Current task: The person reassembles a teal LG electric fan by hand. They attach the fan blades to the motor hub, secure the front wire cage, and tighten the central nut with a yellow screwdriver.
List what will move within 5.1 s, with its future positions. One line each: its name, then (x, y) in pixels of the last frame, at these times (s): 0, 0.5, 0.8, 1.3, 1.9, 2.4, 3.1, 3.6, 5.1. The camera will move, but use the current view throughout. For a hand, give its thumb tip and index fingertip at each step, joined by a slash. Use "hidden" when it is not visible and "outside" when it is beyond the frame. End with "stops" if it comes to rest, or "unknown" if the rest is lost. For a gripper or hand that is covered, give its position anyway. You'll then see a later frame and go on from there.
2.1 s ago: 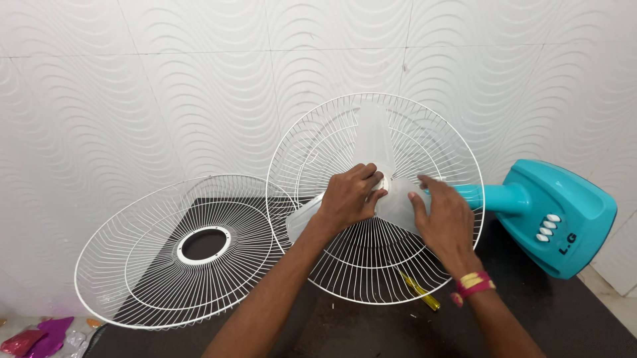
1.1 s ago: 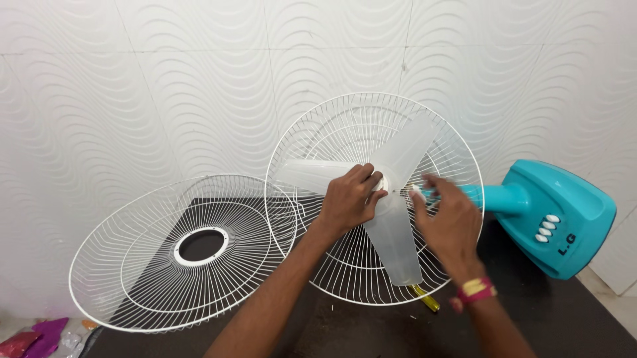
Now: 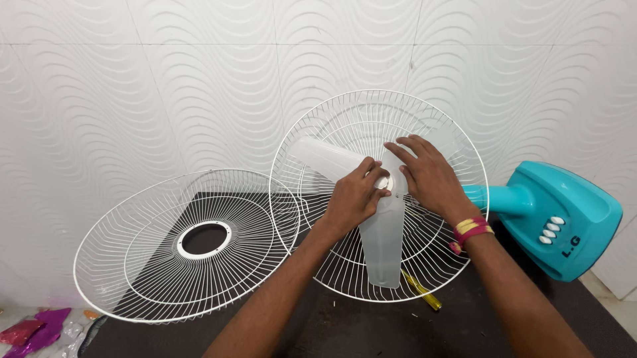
right hand: (403, 169)/(389, 143) (405, 175)/(396, 146) (407, 179)/(401, 150) (411, 190)/(410, 157) (404, 208)/(415, 176) (397, 218)/(417, 187) (393, 223)/(416, 195) (388, 165)/(379, 141) (407, 203)/(417, 174)

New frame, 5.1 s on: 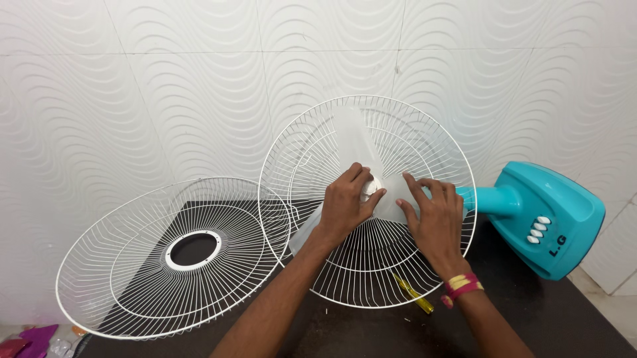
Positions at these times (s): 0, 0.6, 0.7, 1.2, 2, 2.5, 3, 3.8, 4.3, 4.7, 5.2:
right hand: (398, 203)/(407, 174) (394, 222)/(410, 194) (394, 222)/(409, 194) (390, 164)/(374, 135) (386, 168)/(380, 145) (398, 182)/(400, 156) (402, 201)/(412, 174) (399, 223)/(416, 196) (393, 231)/(413, 205) (387, 238)/(408, 213) (381, 248)/(402, 223)

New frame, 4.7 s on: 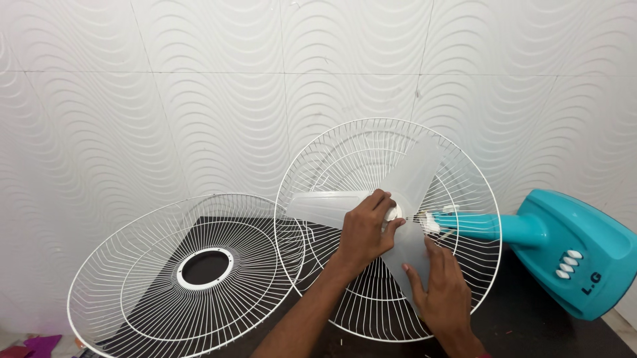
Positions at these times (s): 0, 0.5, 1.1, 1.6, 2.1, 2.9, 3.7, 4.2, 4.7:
left hand: (402, 222)/(393, 206) (403, 222)/(394, 205) (405, 224)/(396, 206) (404, 224)/(395, 205) (406, 222)/(397, 204) (400, 202)/(395, 204) (394, 207)/(377, 211) (399, 206)/(380, 210) (404, 203)/(379, 211)
right hand: (404, 264)/(427, 239) (398, 274)/(420, 249) (422, 244)/(434, 232) (404, 189)/(400, 167) (424, 208)/(425, 184) (425, 232)/(436, 208) (421, 244)/(434, 219) (418, 248)/(435, 227) (404, 263)/(424, 238)

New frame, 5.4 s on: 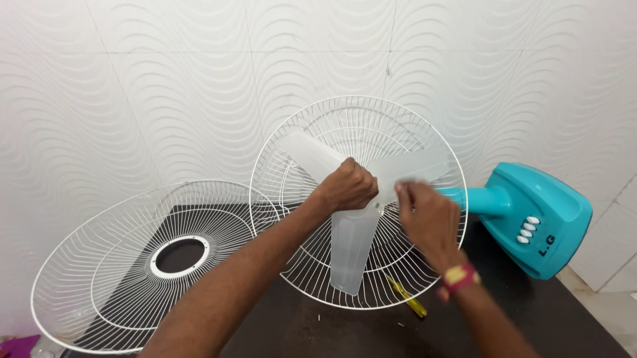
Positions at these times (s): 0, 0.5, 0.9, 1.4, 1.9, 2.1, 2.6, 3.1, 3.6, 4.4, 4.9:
left hand: (374, 180)/(349, 189) (374, 180)/(350, 187) (372, 177)/(349, 188) (373, 177)/(349, 188) (373, 178)/(349, 189) (373, 179)/(349, 189) (373, 179)/(350, 187) (370, 178)/(350, 189) (360, 180)/(350, 188) (368, 175)/(352, 186) (368, 176)/(351, 187)
right hand: (398, 186)/(402, 189) (396, 178)/(395, 166) (396, 191)/(399, 177) (394, 206)/(402, 192) (386, 221)/(397, 206) (383, 227)/(397, 209) (373, 236)/(387, 217) (348, 251)/(373, 225) (305, 255)/(336, 221) (390, 165)/(398, 143) (395, 182)/(398, 183)

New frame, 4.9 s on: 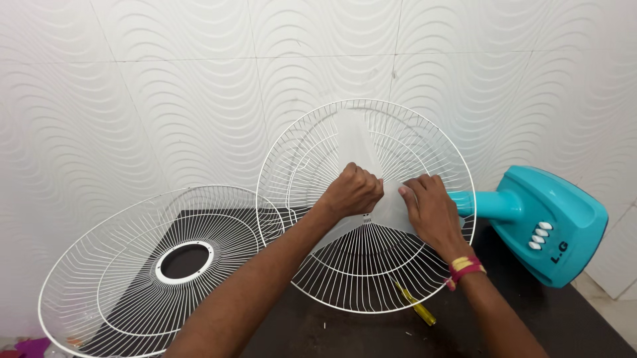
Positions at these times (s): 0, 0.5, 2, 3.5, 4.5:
right hand: (401, 189)/(405, 190) (401, 204)/(401, 214) (369, 239)/(384, 233) (396, 173)/(401, 170) (402, 196)/(421, 226)

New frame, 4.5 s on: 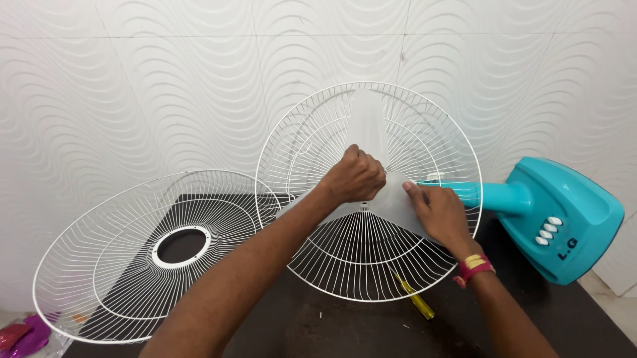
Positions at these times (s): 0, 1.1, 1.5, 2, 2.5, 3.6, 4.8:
left hand: (375, 174)/(358, 180) (375, 175)/(358, 180) (375, 175)/(357, 181) (374, 180)/(344, 173) (350, 209)/(337, 175) (344, 209)/(334, 194) (352, 268)/(339, 191)
right hand: (407, 184)/(425, 215) (404, 205)/(400, 228) (402, 211)/(395, 230) (390, 222)/(380, 238) (396, 229)/(387, 244) (361, 179)/(384, 194) (361, 183)/(388, 199)

